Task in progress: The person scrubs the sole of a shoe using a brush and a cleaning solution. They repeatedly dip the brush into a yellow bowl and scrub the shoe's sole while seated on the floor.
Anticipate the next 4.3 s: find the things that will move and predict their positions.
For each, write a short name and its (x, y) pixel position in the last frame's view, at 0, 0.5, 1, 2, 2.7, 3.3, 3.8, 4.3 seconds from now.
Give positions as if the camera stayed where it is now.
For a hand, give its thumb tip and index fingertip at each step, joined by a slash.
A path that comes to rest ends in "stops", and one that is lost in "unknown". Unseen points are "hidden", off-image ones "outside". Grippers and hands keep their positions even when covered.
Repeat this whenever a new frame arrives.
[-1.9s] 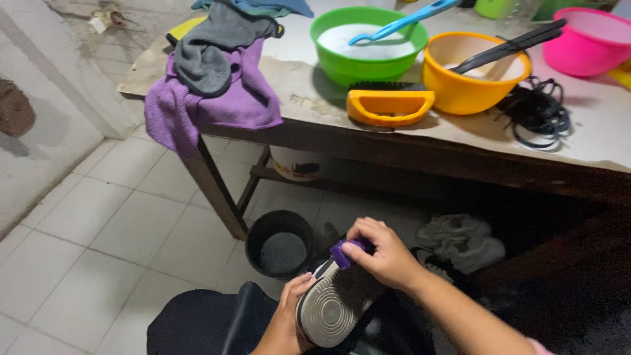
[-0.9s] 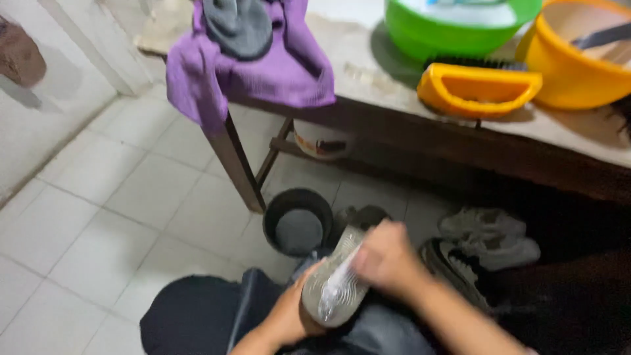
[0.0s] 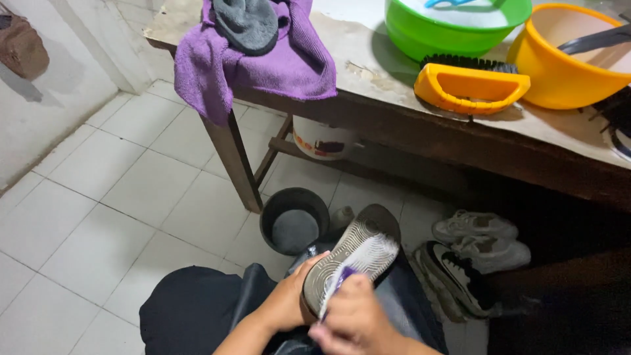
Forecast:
purple scrub brush: (344, 279) (363, 247) (354, 246) (336, 245) (352, 261) (388, 247) (352, 262) (354, 256)
left hand: (328, 315)/(327, 255) (324, 319)/(327, 252) (325, 317)/(330, 251) (324, 317)/(324, 250) (324, 317)/(324, 246) (322, 316)/(325, 246) (328, 312)/(323, 243) (330, 308)/(329, 243)
right hand: (311, 329)/(337, 332) (361, 229)/(378, 247) (336, 234)/(357, 252) (329, 224)/(346, 236) (321, 300)/(350, 310) (387, 228)/(398, 244) (319, 297)/(343, 305) (330, 284)/(356, 299)

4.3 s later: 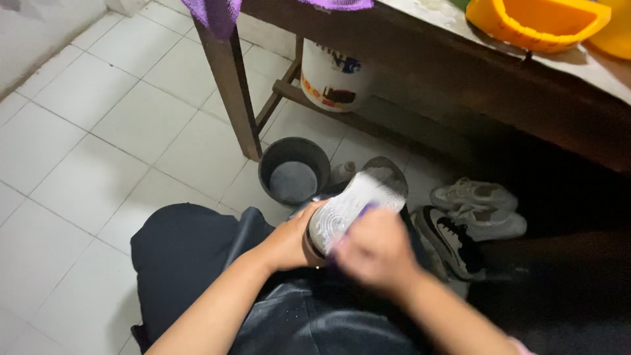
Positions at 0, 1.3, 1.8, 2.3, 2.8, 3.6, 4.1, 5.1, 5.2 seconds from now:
sneaker with grey patterned sole: (355, 209) (355, 226) (348, 220) (350, 220) (360, 222) (358, 221) (367, 201) (360, 164) (354, 156)
purple scrub brush: (363, 216) (401, 172) (382, 206) (379, 207) (399, 160) (368, 199) (350, 210) outside outside
left hand: (331, 265)/(335, 201) (324, 282)/(327, 213) (322, 273)/(326, 205) (322, 272)/(331, 206) (325, 274)/(333, 207) (323, 266)/(340, 202) (316, 252)/(338, 200) (366, 227)/(366, 158) (372, 224)/(373, 154)
right hand: (335, 241)/(361, 259) (399, 156)/(404, 170) (375, 200)/(396, 217) (376, 200)/(390, 215) (396, 144)/(411, 162) (363, 179)/(384, 202) (303, 252)/(338, 263) outside outside

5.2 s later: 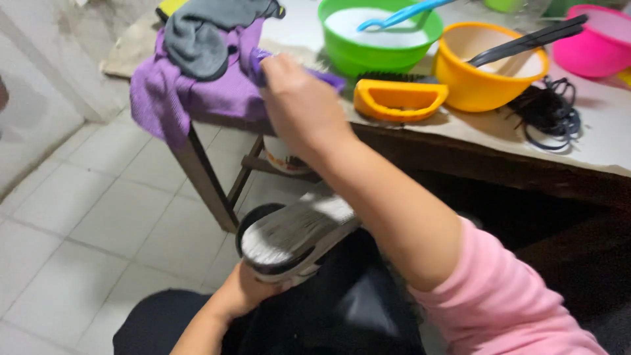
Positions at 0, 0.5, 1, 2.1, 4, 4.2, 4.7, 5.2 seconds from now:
sneaker with grey patterned sole: (301, 235) (340, 233) (406, 235) hidden (346, 245) (334, 269) (323, 283) (324, 284)
purple scrub brush: (294, 73) (284, 82) stops
thin black detailing brush: (527, 43) (527, 43) (497, 34) (491, 65) (498, 60) (489, 128) (357, 284) (340, 316)
thin black detailing brush: (527, 38) (527, 38) (502, 47) (481, 71) (501, 63) stops
left hand: (325, 297)/(319, 229) (299, 263)/(301, 220) (297, 287)/(302, 241) unknown
right hand: (272, 89)/(269, 78) (482, 38)/(456, 41) (511, 32)/(507, 22) (465, 64)/(467, 62) (510, 58)/(508, 63) (500, 127)/(498, 122) (349, 265)/(356, 279) (341, 293)/(358, 313)

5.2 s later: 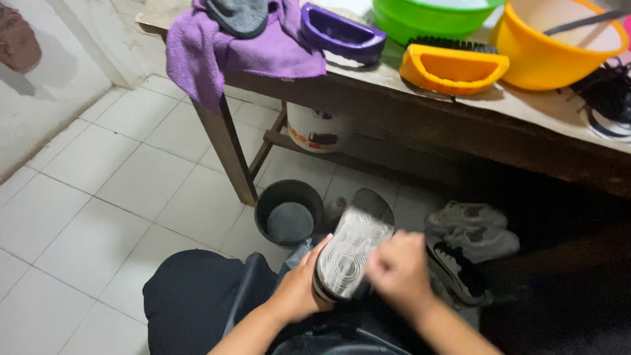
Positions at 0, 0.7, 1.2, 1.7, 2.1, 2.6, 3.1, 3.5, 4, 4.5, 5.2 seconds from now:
thin black detailing brush: (375, 271) (379, 269) (392, 246) (381, 252) (393, 235) (355, 285) (385, 233) (386, 229) (349, 282) (391, 233) (379, 264)
right hand: (372, 254)/(388, 274) (380, 257)/(394, 274) (397, 229)/(406, 250) (381, 236)/(391, 252) (398, 219)/(408, 236) (351, 261)/(369, 278) (386, 216)/(398, 230) (390, 213)/(401, 225) (350, 252)/(365, 270) (396, 216)/(408, 231) (380, 241)/(392, 258)

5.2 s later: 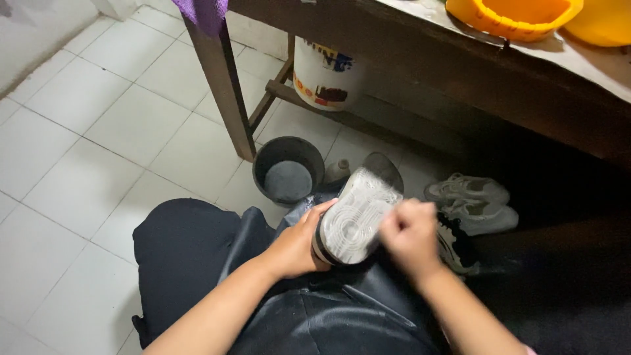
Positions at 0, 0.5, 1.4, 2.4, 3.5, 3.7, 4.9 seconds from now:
thin black detailing brush: (385, 237) (403, 214) (375, 239) (354, 250) (363, 227) (381, 208) (375, 194)
right hand: (388, 214)/(399, 232) (406, 197)/(418, 213) (379, 214)/(392, 234) (353, 224)/(369, 242) (368, 203)/(381, 223) (385, 182)/(397, 200) (380, 174)/(391, 189)

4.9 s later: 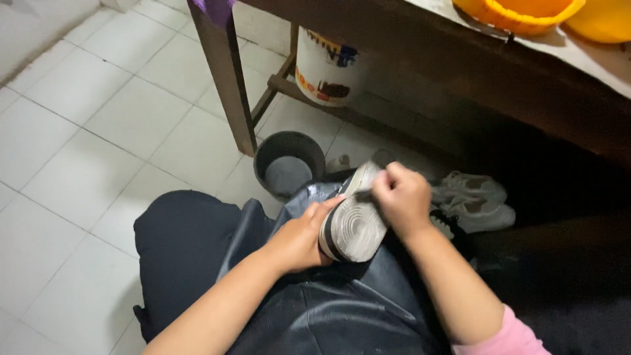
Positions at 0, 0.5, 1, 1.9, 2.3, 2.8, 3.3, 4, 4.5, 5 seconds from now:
thin black detailing brush: (375, 194) (386, 193) (364, 225) (390, 200) (379, 220) (387, 228) (398, 211) (416, 198) (390, 218) (376, 224)
right hand: (380, 174)/(391, 190) (392, 169)/(403, 186) (367, 198)/(383, 220) (398, 181)/(408, 197) (384, 194)/(394, 213) (391, 206)/(401, 225) (403, 192)/(415, 209) (420, 187)/(428, 198) (395, 199)/(403, 217) (379, 201)/(391, 222)

